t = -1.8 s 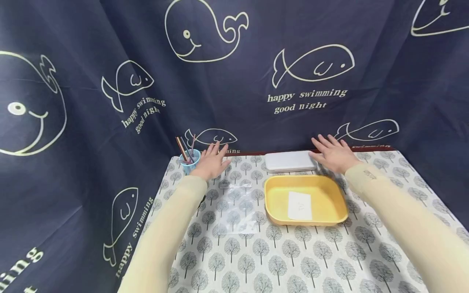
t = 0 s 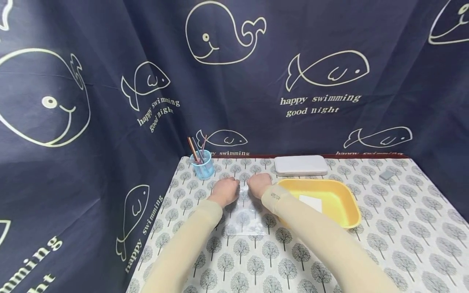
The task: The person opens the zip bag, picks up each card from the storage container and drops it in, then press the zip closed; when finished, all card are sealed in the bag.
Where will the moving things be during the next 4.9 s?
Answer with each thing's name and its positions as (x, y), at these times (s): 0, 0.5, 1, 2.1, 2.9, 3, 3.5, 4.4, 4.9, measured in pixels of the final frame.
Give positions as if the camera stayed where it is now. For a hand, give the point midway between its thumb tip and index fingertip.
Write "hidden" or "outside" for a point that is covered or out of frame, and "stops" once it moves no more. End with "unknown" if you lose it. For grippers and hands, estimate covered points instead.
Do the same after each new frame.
clear plastic zip bag: (245, 212) (246, 214) (245, 208) (253, 173) (251, 184) (251, 186) (255, 193) (255, 199) (255, 200)
left hand: (242, 192) (240, 191) (237, 184) (245, 155) (246, 180) (250, 182) (254, 187) (255, 190) (254, 192)
right hand: (257, 188) (258, 189) (262, 183) (271, 161) (265, 184) (264, 187) (267, 194) (266, 198) (267, 198)

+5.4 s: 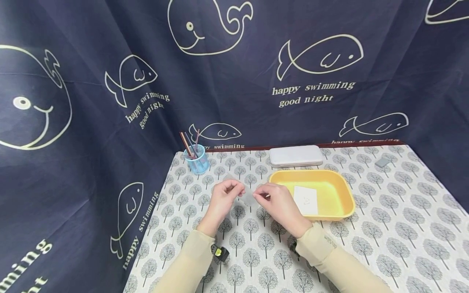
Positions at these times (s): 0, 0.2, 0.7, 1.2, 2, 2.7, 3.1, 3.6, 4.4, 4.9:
right hand: (258, 196) (258, 197) (258, 197) (259, 198) (254, 201) (255, 200) (255, 200) (255, 202) (244, 194) (246, 191)

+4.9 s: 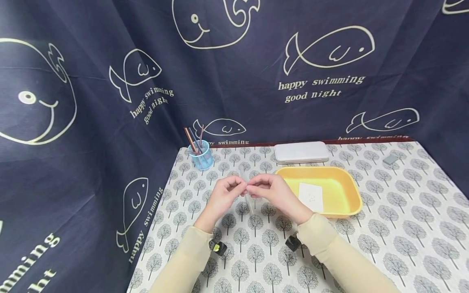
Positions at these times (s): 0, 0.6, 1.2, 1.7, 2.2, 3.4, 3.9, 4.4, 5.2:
clear plastic zip bag: (249, 198) (250, 200) (249, 201) (249, 204) (250, 204) (250, 195) (249, 190) (247, 187) (247, 179)
left hand: (251, 187) (252, 189) (252, 190) (250, 190) (252, 190) (242, 196) (237, 197) (237, 182) (243, 166)
right hand: (251, 188) (252, 190) (255, 192) (254, 196) (254, 195) (270, 185) (273, 179) (262, 180) (264, 178)

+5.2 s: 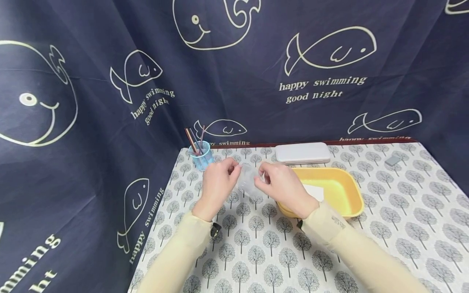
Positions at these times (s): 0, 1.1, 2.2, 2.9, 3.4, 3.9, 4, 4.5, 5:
clear plastic zip bag: (248, 181) (252, 182) (256, 180) (258, 181) stops
left hand: (243, 167) (243, 182) (250, 175) stops
right hand: (264, 179) (272, 180) (271, 183) (287, 176) (310, 175) (322, 195) stops

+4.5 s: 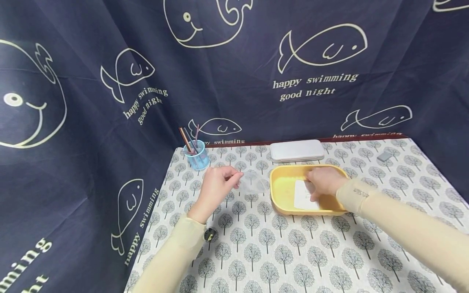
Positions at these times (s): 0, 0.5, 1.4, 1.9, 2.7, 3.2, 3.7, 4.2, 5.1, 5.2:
clear plastic zip bag: (254, 182) (254, 181) (253, 181) (253, 180) (253, 178) (253, 176) (253, 175) (253, 174) stops
white paper card: (306, 195) (307, 193) (310, 189) (312, 188) (310, 179) (298, 156) (273, 157) (263, 169) stops
left hand: (246, 176) (245, 175) (244, 175) (244, 174) (244, 172) (244, 170) (245, 168) (246, 167) (253, 163) (254, 162)
right hand: (315, 193) (316, 190) (320, 185) (322, 184) (322, 172) (312, 157) (291, 159) (279, 168) (268, 173) (267, 174)

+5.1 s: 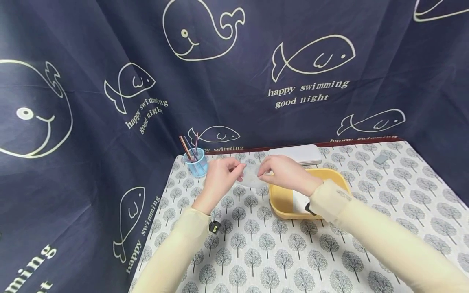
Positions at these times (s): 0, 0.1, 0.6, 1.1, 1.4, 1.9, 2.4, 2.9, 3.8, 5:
right hand: (264, 178) (263, 179) (265, 181) (269, 180) (268, 180) (273, 177) (293, 170) (307, 177) (315, 195) (319, 189)

